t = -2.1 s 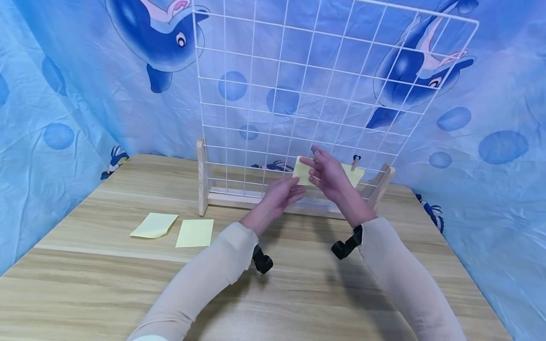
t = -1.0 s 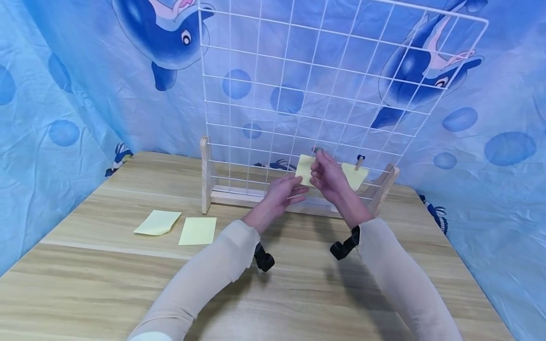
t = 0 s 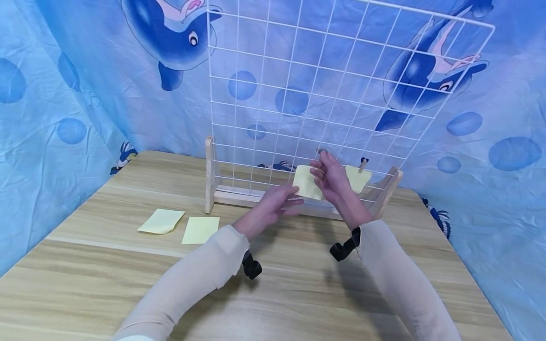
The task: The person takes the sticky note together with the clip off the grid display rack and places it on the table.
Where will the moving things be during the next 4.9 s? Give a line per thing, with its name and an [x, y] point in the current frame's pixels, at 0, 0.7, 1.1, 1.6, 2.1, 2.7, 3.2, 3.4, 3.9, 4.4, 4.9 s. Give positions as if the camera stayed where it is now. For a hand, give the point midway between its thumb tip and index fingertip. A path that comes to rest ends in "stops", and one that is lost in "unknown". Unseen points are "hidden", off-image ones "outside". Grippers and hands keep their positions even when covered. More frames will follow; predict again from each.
yellow sticky note: [307, 182] [299, 190] [291, 194] [282, 200] [268, 209] [255, 216] [243, 221] [239, 224] [238, 228] [237, 235] [236, 236]
clip with light blue ornament: [320, 152] [323, 148] [327, 155] [330, 170] [336, 188] [358, 208] [383, 226] [389, 235] [404, 252] [409, 262] [409, 263]
left hand: [295, 189] [283, 198] [274, 202] [264, 208] [248, 217] [235, 225] [222, 229] [220, 231] [219, 234] [217, 237] [215, 240]
right hand: [315, 152] [319, 147] [325, 153] [325, 168] [332, 186] [354, 207] [379, 227] [386, 235] [403, 248] [412, 257] [415, 259]

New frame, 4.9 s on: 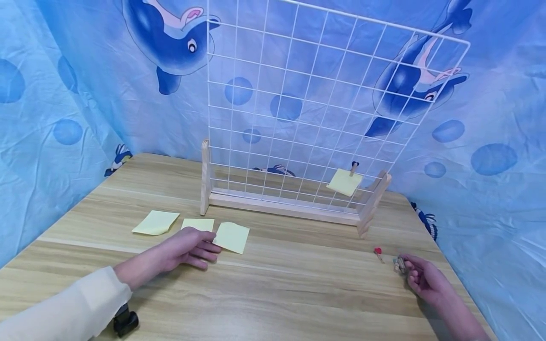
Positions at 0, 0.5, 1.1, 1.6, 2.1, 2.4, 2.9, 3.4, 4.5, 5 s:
left hand: [210, 240] [208, 239] [203, 235] [203, 234] [202, 233] [202, 233] [205, 230] [218, 226] [273, 205] [297, 188]
right hand: [404, 259] [404, 258] [400, 258] [402, 259] [416, 260] [417, 260] [414, 253] [399, 240] [384, 211] [377, 198]

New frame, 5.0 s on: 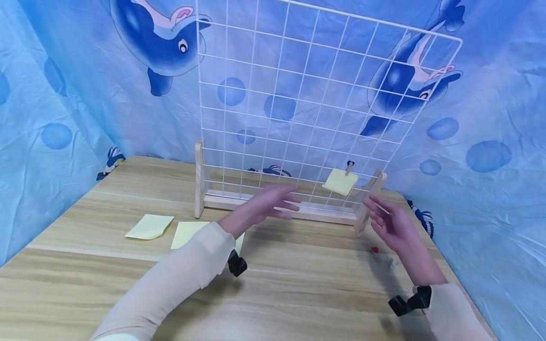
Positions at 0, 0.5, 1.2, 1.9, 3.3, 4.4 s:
left hand: [293, 189] [307, 183] [320, 180] [328, 180] [329, 187] [325, 191]
right hand: [372, 197] [362, 181] [350, 161] [342, 161] stops

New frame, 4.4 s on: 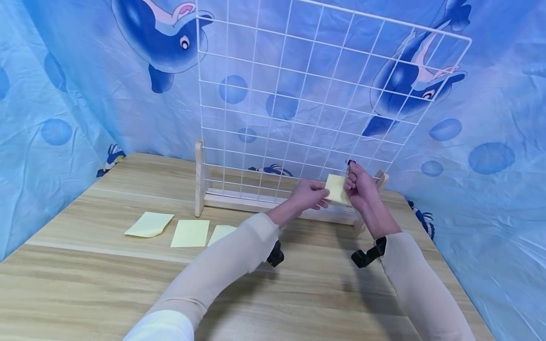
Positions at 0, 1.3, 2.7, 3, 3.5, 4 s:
yellow sticky note: [337, 189] [328, 194] [298, 213] [292, 217] [284, 226] [275, 237]
wooden clip with dark ornament: [350, 166] [355, 164] [377, 208] [385, 222] [399, 243] [408, 265]
left hand: [326, 191] [313, 196] [282, 218] [276, 222] [269, 230] [260, 237]
right hand: [346, 163] [352, 160] [375, 206] [383, 222] [395, 241] [406, 259]

